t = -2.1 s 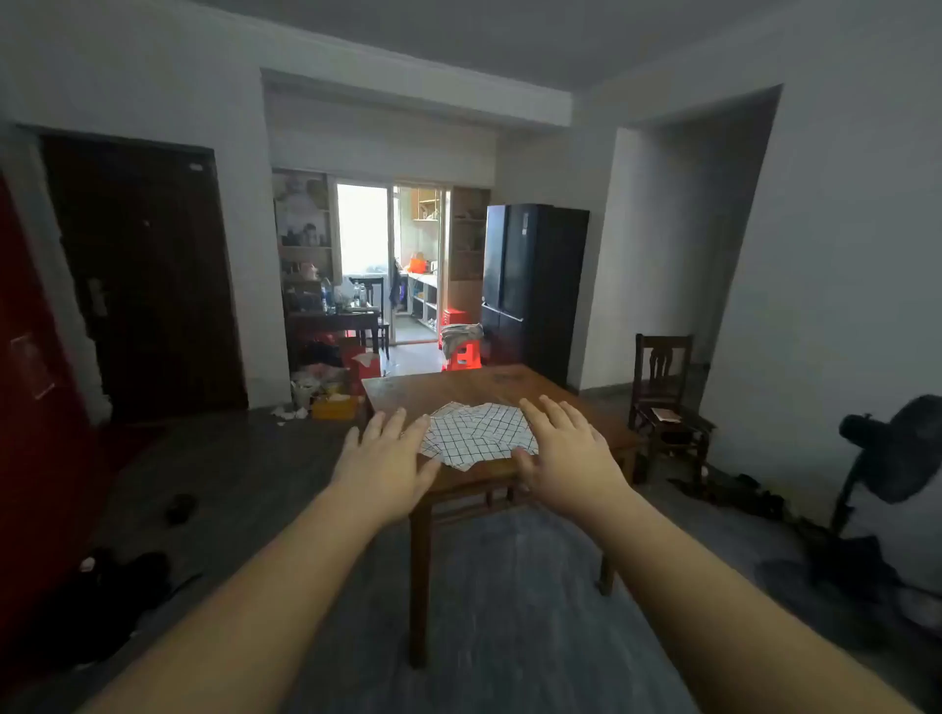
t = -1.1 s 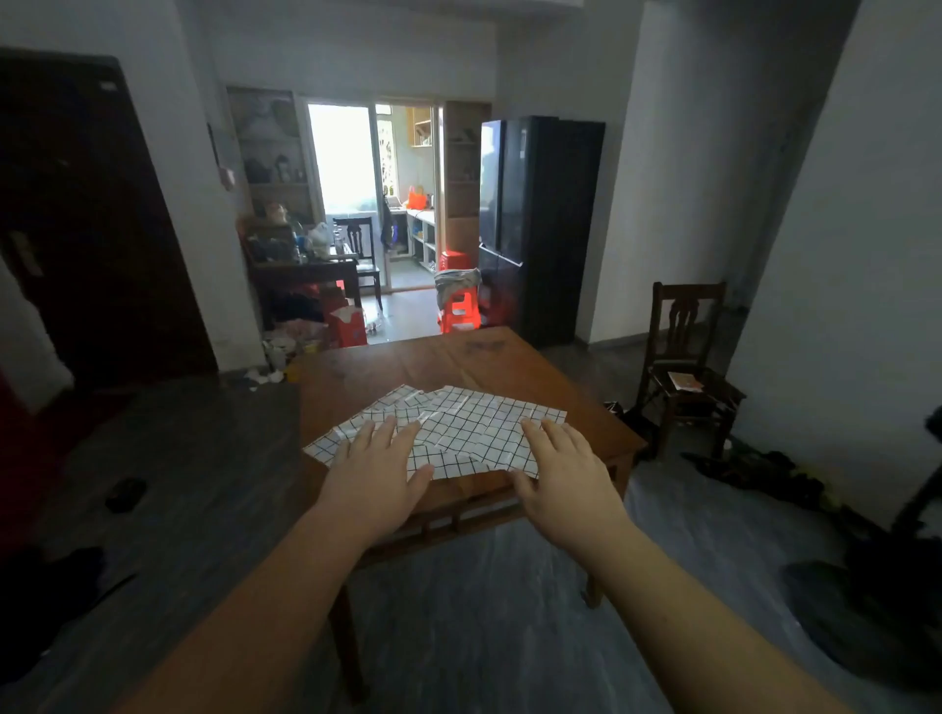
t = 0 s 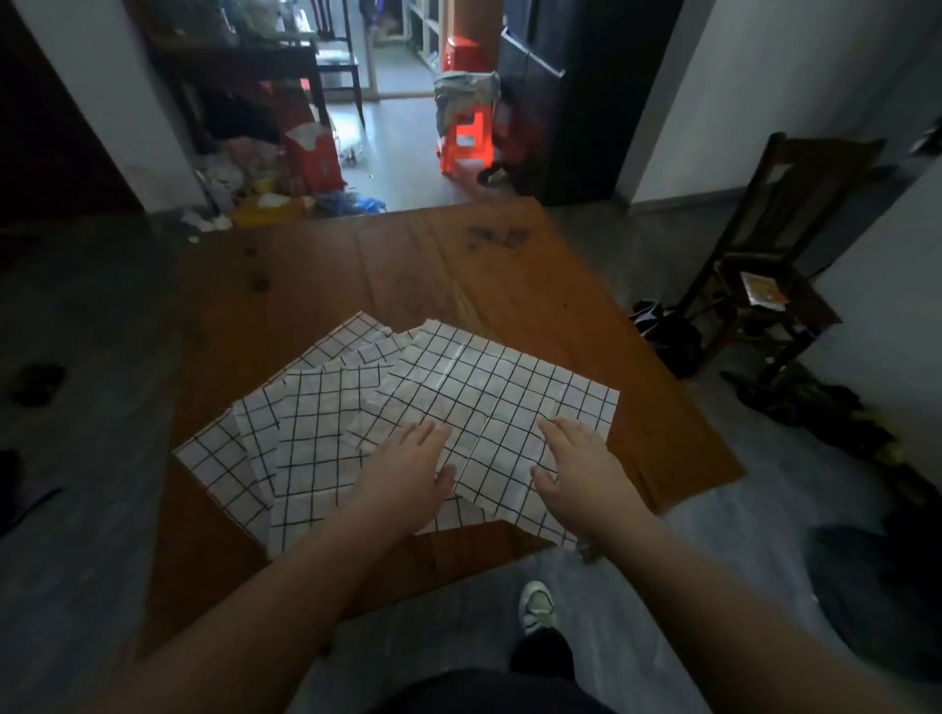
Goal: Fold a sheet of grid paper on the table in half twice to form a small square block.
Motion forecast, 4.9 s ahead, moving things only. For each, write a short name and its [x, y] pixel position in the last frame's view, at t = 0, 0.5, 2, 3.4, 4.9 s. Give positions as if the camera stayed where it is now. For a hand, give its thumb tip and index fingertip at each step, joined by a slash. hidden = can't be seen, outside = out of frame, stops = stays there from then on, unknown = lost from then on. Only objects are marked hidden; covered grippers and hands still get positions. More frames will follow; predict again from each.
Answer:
white grid paper sheet: [490, 418] [490, 414] [447, 433] [453, 464] [432, 440]
left hand: [455, 458]/[447, 414] [479, 456]/[463, 434] [417, 540]/[416, 499] [368, 499]/[368, 489] [397, 513]/[388, 475]
right hand: [530, 460]/[542, 409] [561, 432]/[540, 402] [525, 516]/[511, 481] [562, 445]/[555, 443] [519, 453]/[512, 434]

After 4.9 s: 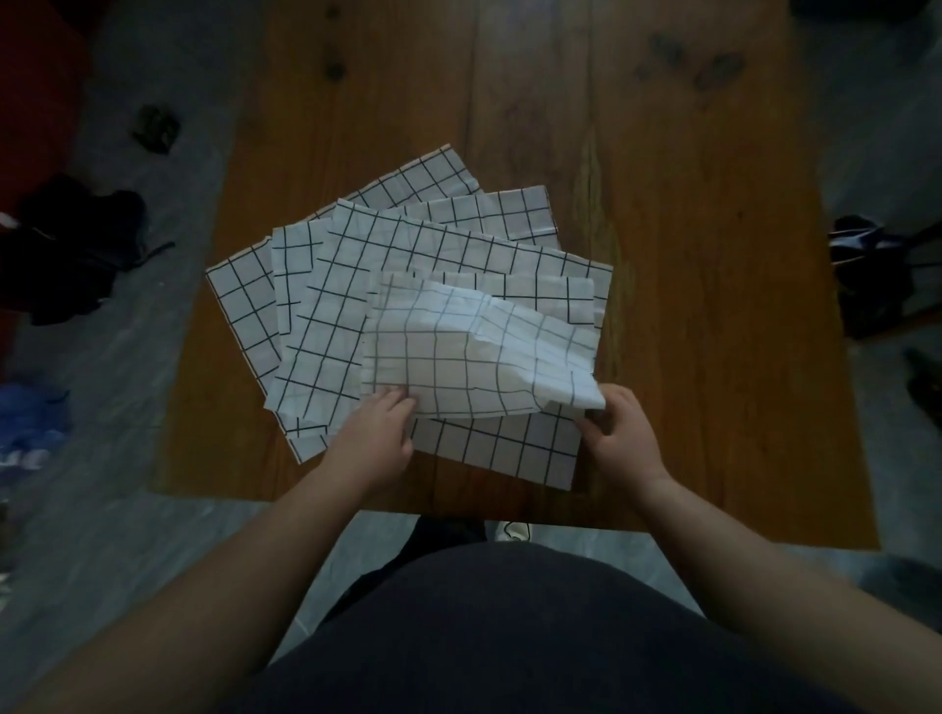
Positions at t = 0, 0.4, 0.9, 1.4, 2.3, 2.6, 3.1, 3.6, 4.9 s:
white grid paper sheet: [483, 347] [485, 343] [488, 354] [501, 365] [510, 372] [510, 372] [504, 372] [495, 370] [533, 410]
left hand: [409, 428]/[413, 380] [406, 435]/[413, 384] [406, 444]/[416, 385] [455, 471]/[459, 421] [426, 485]/[413, 431] [501, 484]/[498, 425] [431, 475]/[430, 424] [486, 443]/[492, 426] [496, 421]/[503, 430]
right hand: [575, 418]/[577, 390] [585, 390]/[579, 390] [607, 429]/[607, 406] [541, 478]/[534, 429] [583, 484]/[597, 435] [528, 487]/[529, 432] [600, 477]/[601, 427] [518, 452]/[511, 439] [563, 460]/[556, 443]

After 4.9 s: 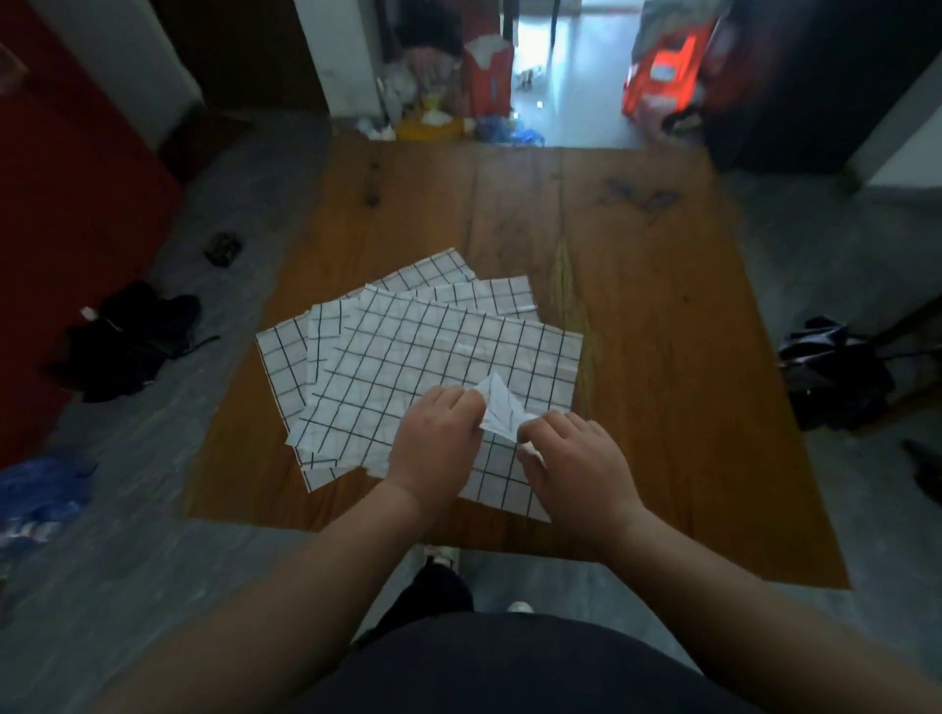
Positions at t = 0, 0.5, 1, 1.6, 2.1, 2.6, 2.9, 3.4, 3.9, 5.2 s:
white grid paper sheet: [500, 411] [514, 354] [585, 202] outside outside outside outside outside outside outside
left hand: [473, 423]/[477, 426] [490, 296]/[470, 293] outside unknown
right hand: [523, 450]/[520, 440] [572, 310]/[569, 270] outside unknown

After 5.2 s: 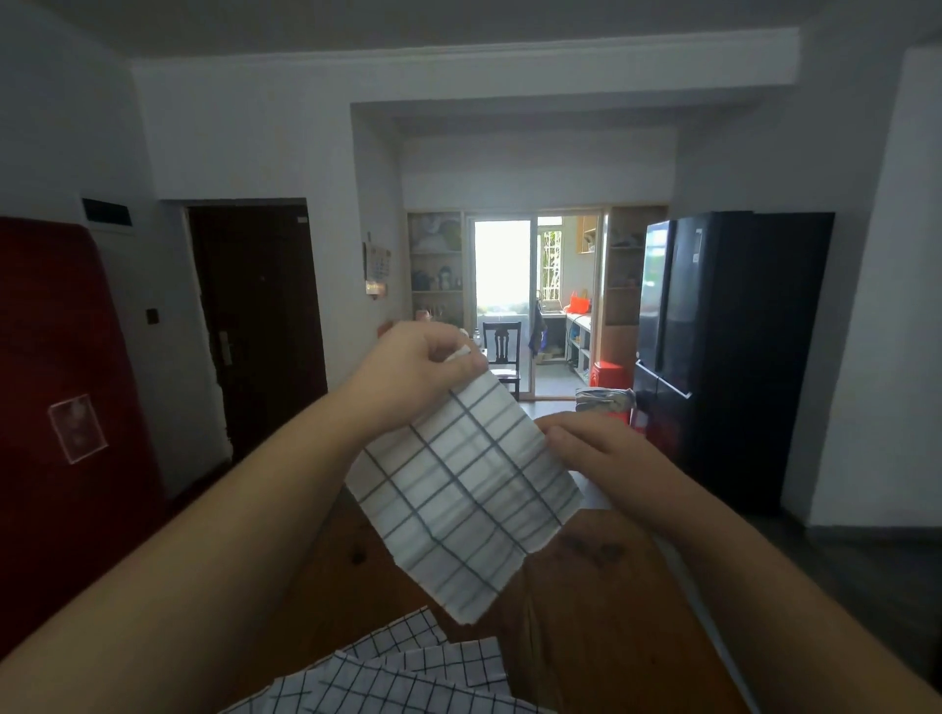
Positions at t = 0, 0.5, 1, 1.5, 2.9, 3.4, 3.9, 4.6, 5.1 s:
white grid paper sheet: [462, 493] [492, 512] [506, 521] [498, 591] [522, 566] [518, 574] [507, 567] [502, 617] [510, 580]
left hand: [483, 355]/[484, 366] [463, 370]/[468, 381] [462, 394]/[458, 376] [499, 498]/[511, 484] [477, 477]/[494, 468] [491, 473]/[500, 478] [479, 472]/[497, 494] [489, 494]/[488, 529] [483, 494]/[496, 517]
right hand: [541, 428]/[520, 439] [535, 456]/[540, 485] [531, 462]/[526, 481] [504, 506]/[499, 522] [565, 463]/[550, 478] [549, 477]/[537, 481] [523, 477]/[516, 482] [480, 499]/[504, 507] [506, 478]/[508, 485]

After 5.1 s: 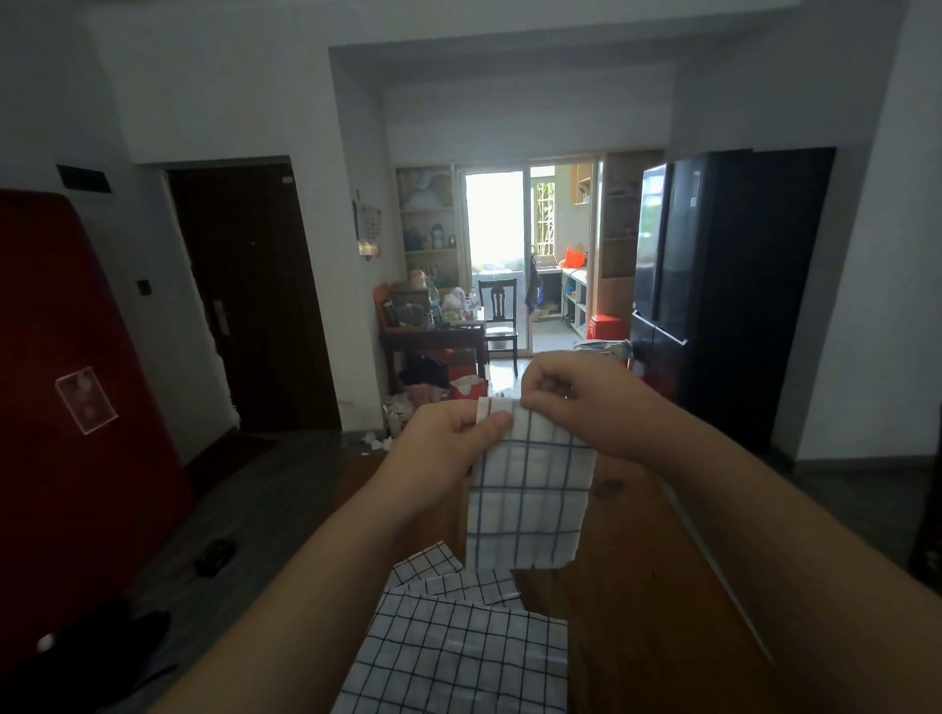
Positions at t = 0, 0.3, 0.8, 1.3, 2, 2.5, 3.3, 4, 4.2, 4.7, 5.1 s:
white grid paper sheet: [528, 484] [551, 458] [568, 452] [554, 459] [547, 440] [541, 467] [520, 428] [535, 466] [534, 468] [541, 461] [549, 459]
left hand: [501, 412]/[512, 433] [504, 442]/[517, 462] [505, 512]/[519, 503] [526, 398]/[530, 422] [504, 468]/[518, 444] [505, 453]/[520, 427] [485, 424]/[499, 413] [472, 419]/[500, 422] [484, 418]/[508, 420] [508, 424]/[520, 423] [514, 419]/[523, 434]
right hand: [520, 398]/[523, 402] [542, 365]/[545, 374] [566, 356]/[569, 367] [550, 367]/[548, 375] [552, 357]/[555, 366] [554, 367]/[550, 371] [551, 417]/[539, 399] [575, 428]/[553, 423] [590, 430]/[560, 433] [578, 418]/[563, 423] [582, 420]/[573, 423]

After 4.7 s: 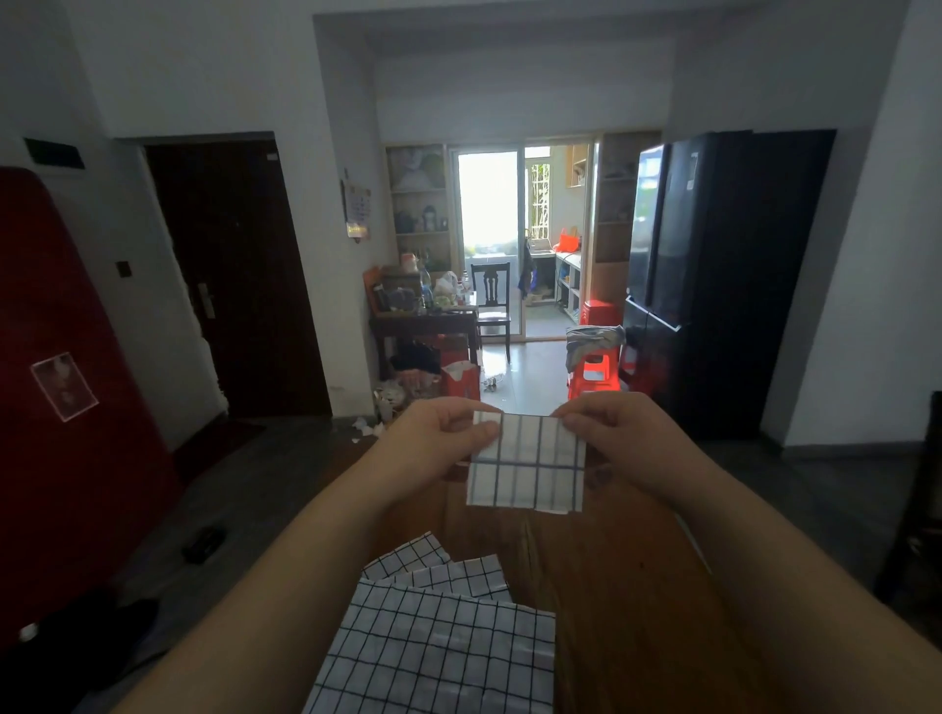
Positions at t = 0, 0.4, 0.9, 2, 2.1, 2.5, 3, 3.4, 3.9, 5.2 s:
white grid paper sheet: [527, 462] [536, 460] [539, 500] [541, 483] [534, 480] [532, 484] [532, 483] [532, 476] [510, 490] outside
left hand: [491, 422]/[504, 421] [498, 416]/[509, 432] [514, 435]/[506, 464] [499, 430]/[512, 418] [493, 425]/[507, 418] [498, 428]/[502, 422] [520, 406]/[522, 413] [512, 403]/[521, 408] [484, 414]/[494, 422] outside
right hand: [567, 416]/[551, 421] [572, 417]/[562, 421] [545, 442]/[535, 444] [560, 410]/[543, 418] [558, 412]/[541, 418] [542, 423]/[529, 435] [552, 435]/[542, 454] [569, 447]/[554, 450] [568, 489]/[549, 484] outside

